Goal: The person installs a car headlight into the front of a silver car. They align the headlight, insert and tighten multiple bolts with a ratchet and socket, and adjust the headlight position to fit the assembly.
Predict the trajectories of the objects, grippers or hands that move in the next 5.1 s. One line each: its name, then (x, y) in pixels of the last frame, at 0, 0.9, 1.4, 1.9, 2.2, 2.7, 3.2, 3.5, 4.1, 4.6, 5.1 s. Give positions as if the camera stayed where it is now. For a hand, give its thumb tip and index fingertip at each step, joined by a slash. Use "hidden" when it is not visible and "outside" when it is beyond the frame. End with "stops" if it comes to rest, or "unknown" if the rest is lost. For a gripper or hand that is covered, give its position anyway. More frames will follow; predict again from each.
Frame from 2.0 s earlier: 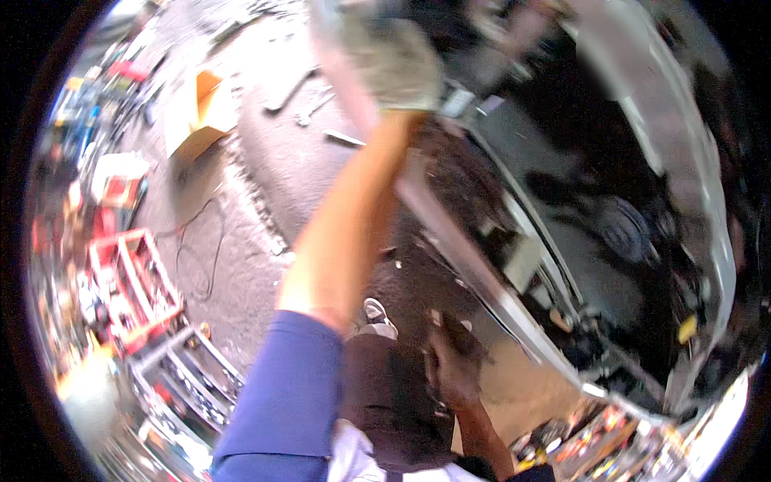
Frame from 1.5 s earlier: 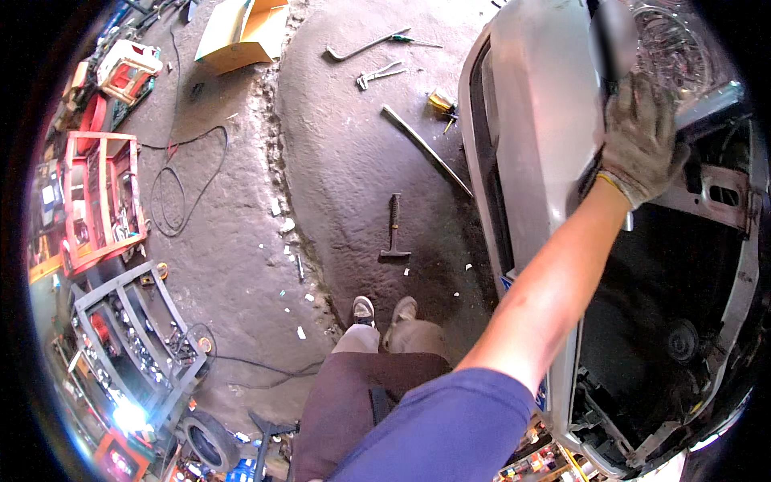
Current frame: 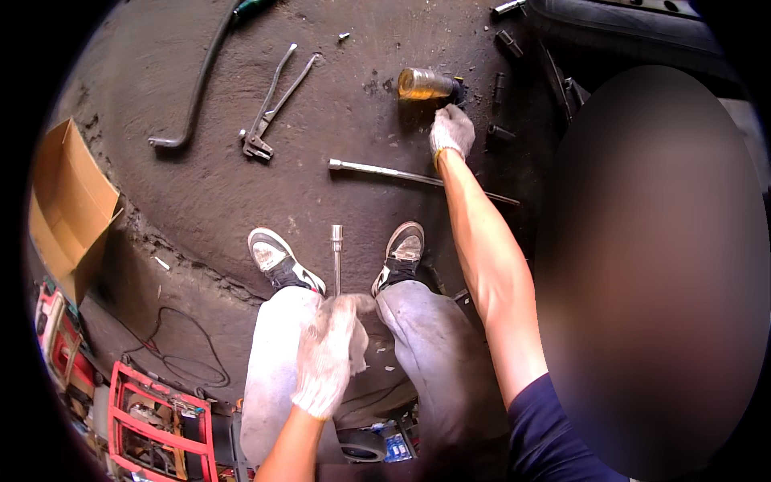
ratchet wrench with extension bar: (337, 275) (356, 273) outside hidden hidden hidden hidden hidden hidden hidden hidden
small metal socket: (337, 234) (354, 234) outside hidden hidden hidden hidden hidden hidden hidden hidden
left hand: (352, 296)/(372, 306) (361, 300)/(375, 309) outside unknown
right hand: (448, 110)/(450, 111) (374, 310)/(376, 293) outside unknown

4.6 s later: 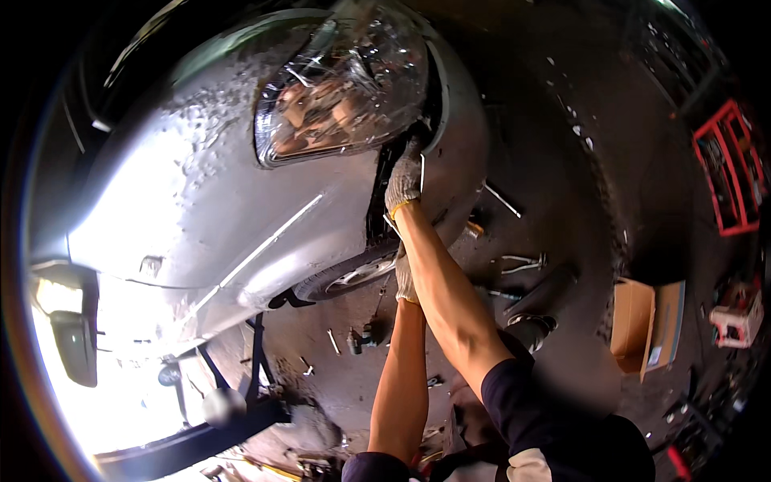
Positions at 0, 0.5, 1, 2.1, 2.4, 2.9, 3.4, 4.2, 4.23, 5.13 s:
ratchet wrench with extension bar: (393, 225) (376, 220) hidden (374, 369) (373, 389) (355, 364) (346, 323) (347, 304) (345, 307) (344, 315)
clear car headlight: (343, 96) (343, 96) (343, 96) (343, 96) (343, 96) (343, 96) (343, 96) (328, 105) (328, 107) (310, 108)
silver front bumper: (455, 163) (435, 156) (428, 168) (435, 173) stops
left hand: (411, 231)/(411, 217) (401, 226)/(405, 213) (396, 235)/(402, 224) (401, 383)/(402, 372) (393, 396)/(394, 383) (376, 374)/(382, 365) (362, 336)/(370, 334) (364, 323)/(374, 318) (362, 325)/(371, 320) (364, 327)/(378, 315)
right hand: (387, 149)/(408, 140) (376, 147)/(395, 132) (366, 136)/(372, 125) (371, 122)/(382, 107) (370, 124)/(382, 107) (369, 132)/(384, 114) (373, 164)/(386, 140) (397, 33)/(405, 30) (384, 24)/(396, 20) (396, 120)/(419, 90)

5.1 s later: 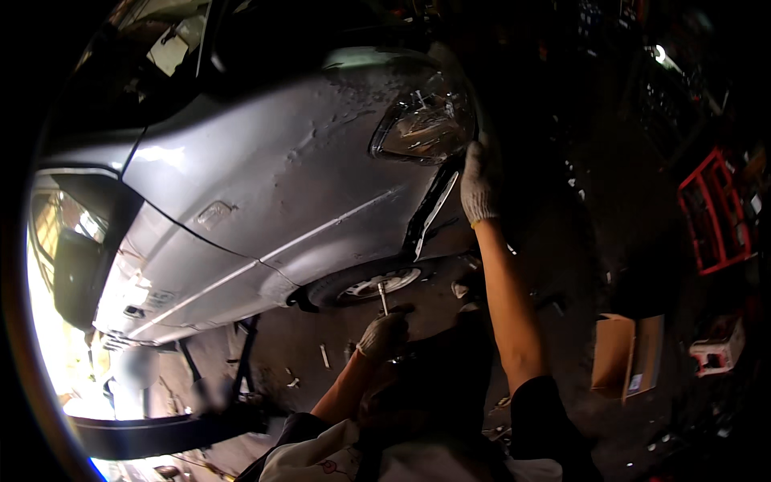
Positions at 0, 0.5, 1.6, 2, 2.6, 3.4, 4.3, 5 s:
ratchet wrench with extension bar: (384, 302) (406, 329) (505, 350) (522, 350) (566, 342) (586, 359) (588, 332) (550, 324)
small metal socket: (381, 286) (392, 317) (480, 330) (507, 333) (551, 329) hidden hidden hidden
left hand: (402, 314)/(413, 307) (423, 328)/(427, 319) (498, 342)/(499, 333) (498, 323)/(505, 320) (550, 315)/(554, 324) (585, 311)/(587, 309) (494, 262)/(501, 272) (510, 305)/(509, 310)
right hand: (470, 146)/(485, 129) (482, 119)/(473, 124) (513, 360)/(512, 354) (533, 365)/(532, 363) (579, 358)/(580, 351) (577, 346)/(573, 332) (593, 294)/(585, 287) (549, 302)/(547, 301)

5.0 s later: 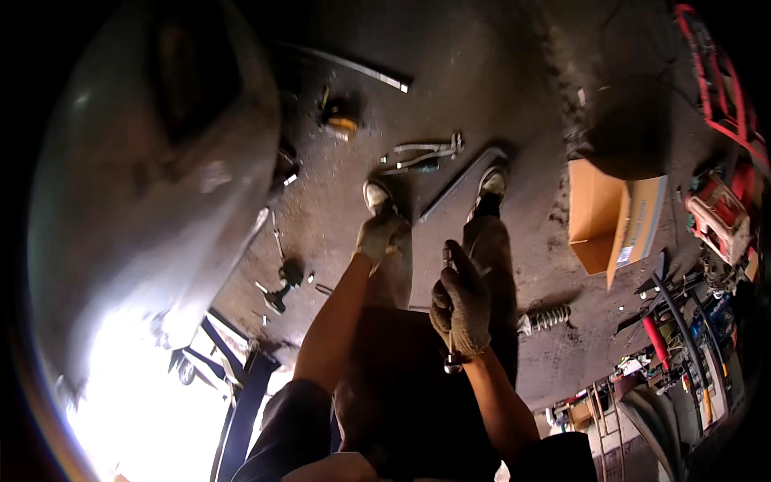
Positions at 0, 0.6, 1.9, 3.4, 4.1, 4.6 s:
ratchet wrench with extension bar: (451, 323) (486, 280) hidden hidden hidden hidden
green-handled screwdriver: (414, 167) (396, 178) hidden hidden hidden hidden
left hand: (399, 219)/(402, 223) (414, 168)/(421, 173) unknown
right hand: (446, 271)/(448, 246) (478, 239)/(476, 228) unknown

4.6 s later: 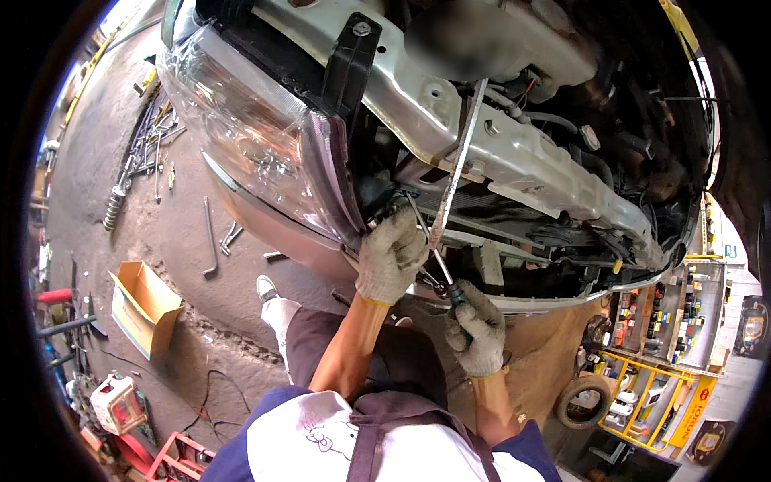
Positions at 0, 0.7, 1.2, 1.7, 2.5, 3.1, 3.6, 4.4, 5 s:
ratchet wrench with extension bar: (430, 281) (431, 270) (430, 265) (428, 264) (432, 263) hidden hidden hidden hidden
green-handled screwdriver: (447, 277) (457, 286) (456, 295) (461, 312) (466, 293) (451, 313) (449, 312) (458, 296) (447, 302)
small metal socket: hidden hidden (368, 235) (369, 239) (370, 245) (385, 251) (387, 245) (390, 234) (387, 232)
left hand: (402, 217)/(401, 230) (405, 227)/(393, 252) (402, 228)/(398, 250) (404, 239)/(403, 256) (403, 241)/(411, 240) (431, 249)/(427, 231) (428, 232)/(424, 228) (434, 239)/(421, 230) (428, 229)/(419, 226)
right hand: (463, 311)/(461, 285) (460, 317)/(472, 294) (454, 331)/(466, 308) (458, 349)/(473, 319) (473, 335)/(479, 310) (443, 348)/(454, 329) (443, 347)/(455, 321) (458, 335)/(460, 319) (440, 337)/(446, 312)

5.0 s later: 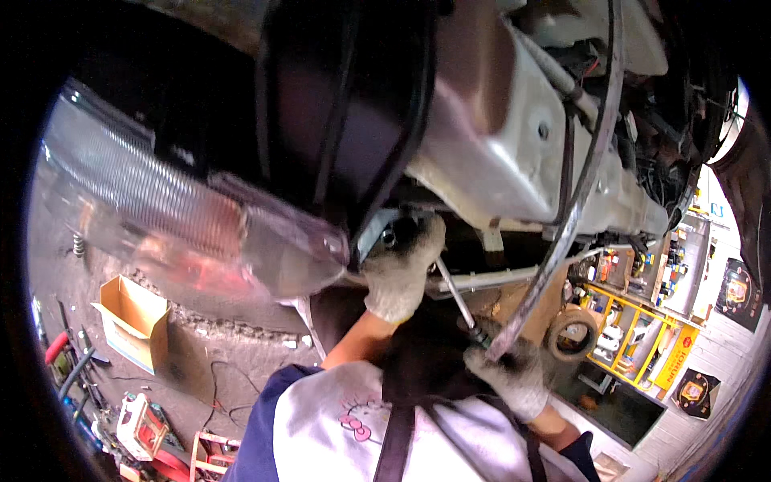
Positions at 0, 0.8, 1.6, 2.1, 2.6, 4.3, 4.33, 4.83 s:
ratchet wrench with extension bar: hidden hidden (425, 288) (426, 324) (412, 328) (415, 260) (413, 261) (435, 267)
green-handled screwdriver: (467, 317) (385, 321) (387, 331) (383, 319) (364, 301) (438, 353) (435, 349) (446, 331)
left hand: (440, 233)/(427, 225) (369, 255)/(388, 252) (379, 195)/(396, 236) (369, 295)/(387, 266) (370, 276)/(383, 288) (427, 207)/(426, 224) (429, 207)/(429, 224) (435, 213)/(434, 217)
right hand: (465, 360)/(466, 325) (360, 354)/(355, 349) (371, 345)/(364, 348) (359, 333)/(352, 330) (340, 324)/(334, 311) (441, 338)/(422, 334) (443, 338)/(427, 324) (440, 353)/(459, 320)

